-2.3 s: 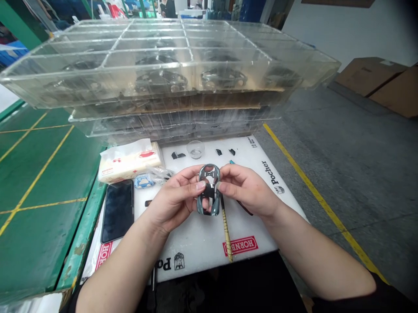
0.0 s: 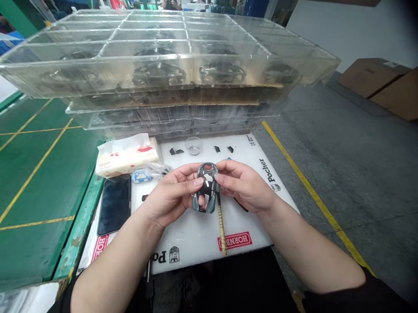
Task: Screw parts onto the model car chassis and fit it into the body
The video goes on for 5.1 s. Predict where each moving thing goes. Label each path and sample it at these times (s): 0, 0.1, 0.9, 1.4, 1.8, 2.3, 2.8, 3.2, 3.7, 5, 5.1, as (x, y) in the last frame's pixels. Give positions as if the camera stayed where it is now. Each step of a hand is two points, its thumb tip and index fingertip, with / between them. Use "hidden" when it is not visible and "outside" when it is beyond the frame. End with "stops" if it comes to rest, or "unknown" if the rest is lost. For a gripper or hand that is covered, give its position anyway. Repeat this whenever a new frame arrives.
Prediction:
dark grey-green model car body: (206, 187) (205, 186) (205, 183) (207, 186) (206, 184) (210, 181) (206, 175) (212, 177) (215, 182) (213, 177) (213, 176)
left hand: (206, 183)/(212, 171) (205, 181)/(210, 170) (205, 179)/(209, 165) (206, 181)/(211, 167) (204, 182)/(211, 165) (216, 188)/(212, 170) (210, 181)/(196, 176) (207, 173)/(203, 169) (210, 178)/(206, 173) (209, 179)/(207, 169) (209, 183)/(207, 166)
right hand: (214, 176)/(211, 175) (215, 174)/(210, 175) (213, 175)/(213, 178) (213, 180)/(210, 178) (215, 176)/(209, 179) (213, 170)/(217, 176) (214, 175)/(215, 178) (219, 162)/(221, 169) (218, 158)/(222, 169) (221, 159)/(223, 170) (222, 160)/(224, 170)

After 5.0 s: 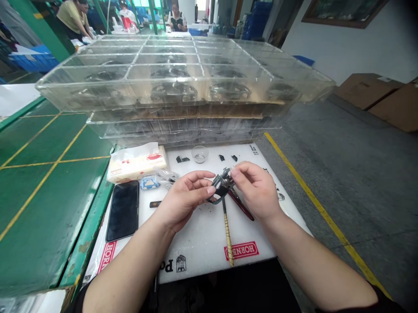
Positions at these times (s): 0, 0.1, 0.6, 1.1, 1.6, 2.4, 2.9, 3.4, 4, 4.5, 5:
dark grey-green model car body: (221, 186) (221, 185) (212, 175) (212, 175) (210, 179) (212, 176) (212, 173) (217, 175) (211, 179) (216, 189) (209, 182)
left hand: (219, 188)/(215, 178) (218, 192)/(215, 175) (212, 192)/(210, 173) (209, 176)/(206, 169) (205, 173)/(205, 171) (217, 186)/(205, 169) (213, 181)/(202, 168) (216, 186)/(207, 168) (206, 173)/(204, 169) (222, 191)/(217, 177) (215, 186)/(208, 171)
right hand: (229, 169)/(230, 179) (231, 170)/(231, 179) (212, 152)/(218, 161) (218, 157)/(220, 166) (217, 159)/(218, 168) (209, 167)/(215, 169) (216, 157)/(214, 163) (219, 152)/(222, 169) (216, 156)/(217, 170) (210, 162)/(220, 179) (211, 166)/(216, 177)

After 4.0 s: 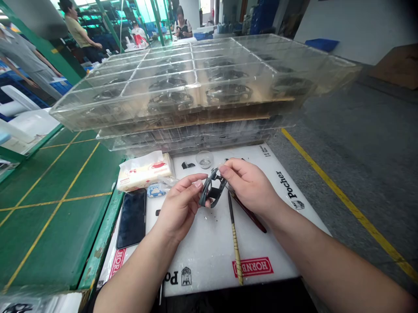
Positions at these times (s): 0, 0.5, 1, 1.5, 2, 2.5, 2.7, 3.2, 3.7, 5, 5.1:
dark grey-green model car body: (213, 188) (218, 200) (210, 192) (205, 191) (204, 191) (208, 194) (209, 194) (202, 187) (204, 191) stops
left hand: (206, 182)/(207, 177) (223, 203)/(220, 185) (216, 197)/(210, 179) (206, 190)/(205, 175) (205, 191)/(206, 176) (212, 199)/(210, 178) (212, 200)/(210, 177) (206, 191)/(201, 171) (205, 192)/(204, 174) stops
right hand: (216, 164)/(220, 178) (209, 172)/(223, 188) (210, 175)/(219, 186) (206, 188)/(214, 179) (203, 186)/(214, 185) (209, 184)/(218, 190) (212, 183)/(221, 192) (206, 186)/(213, 179) (206, 193)/(214, 181) (204, 197)/(211, 190) (205, 196)/(211, 189)

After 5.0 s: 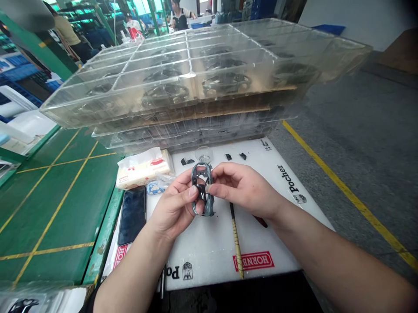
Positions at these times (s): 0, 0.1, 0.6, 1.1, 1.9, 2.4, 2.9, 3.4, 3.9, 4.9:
dark grey-green model car body: (202, 189) (203, 189) (205, 192) (202, 185) (199, 182) (205, 190) (199, 183) stops
left hand: (200, 190)/(203, 172) (200, 190)/(204, 171) (204, 193)/(209, 174) (205, 190)/(204, 169) (199, 181)/(199, 171) (204, 192)/(205, 176) (201, 184)/(194, 171) (208, 189)/(194, 174) stops
right hand: (202, 193)/(209, 186) (202, 192)/(209, 185) (208, 181)/(211, 181) (206, 183)/(213, 183) (212, 166)/(212, 177) (207, 193)/(214, 198) (205, 183)/(207, 180) (204, 185)/(210, 175) (210, 184)/(212, 176) (208, 186)/(209, 179)

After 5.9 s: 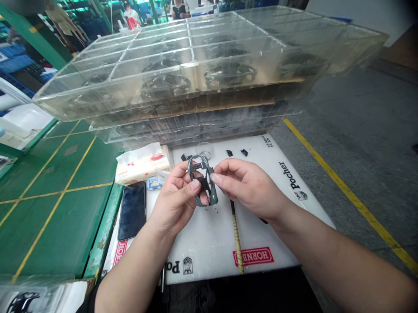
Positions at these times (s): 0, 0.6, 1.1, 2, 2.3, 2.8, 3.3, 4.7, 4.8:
right hand: (206, 181)/(214, 180) (208, 177)/(216, 183) (211, 173)/(221, 185) (211, 175)/(221, 184) (204, 182)/(216, 187) (203, 184)/(217, 187) (203, 187)/(217, 188) (209, 180)/(213, 180) (209, 180)/(214, 181)

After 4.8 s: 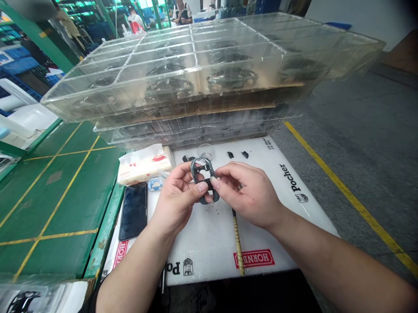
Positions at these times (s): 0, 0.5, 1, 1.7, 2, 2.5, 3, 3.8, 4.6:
dark grey-green model car body: (204, 180) (203, 179) (206, 186) (206, 186) (206, 187) (206, 188) (206, 187) (207, 189) (208, 178)
left hand: (210, 185)/(200, 168) (208, 183)/(199, 167) (206, 186)/(204, 170) (207, 187)/(205, 171) (208, 189)/(206, 173) (207, 189)/(206, 174) (205, 186)/(204, 174) (207, 187)/(208, 176) (210, 182)/(212, 172)
right hand: (211, 181)/(215, 182) (209, 179)/(211, 180) (207, 183)/(210, 177) (207, 187)/(217, 186) (211, 187)/(222, 189) (211, 190)/(223, 188) (208, 189)/(221, 186) (214, 173)/(217, 184) (228, 154)/(225, 165)

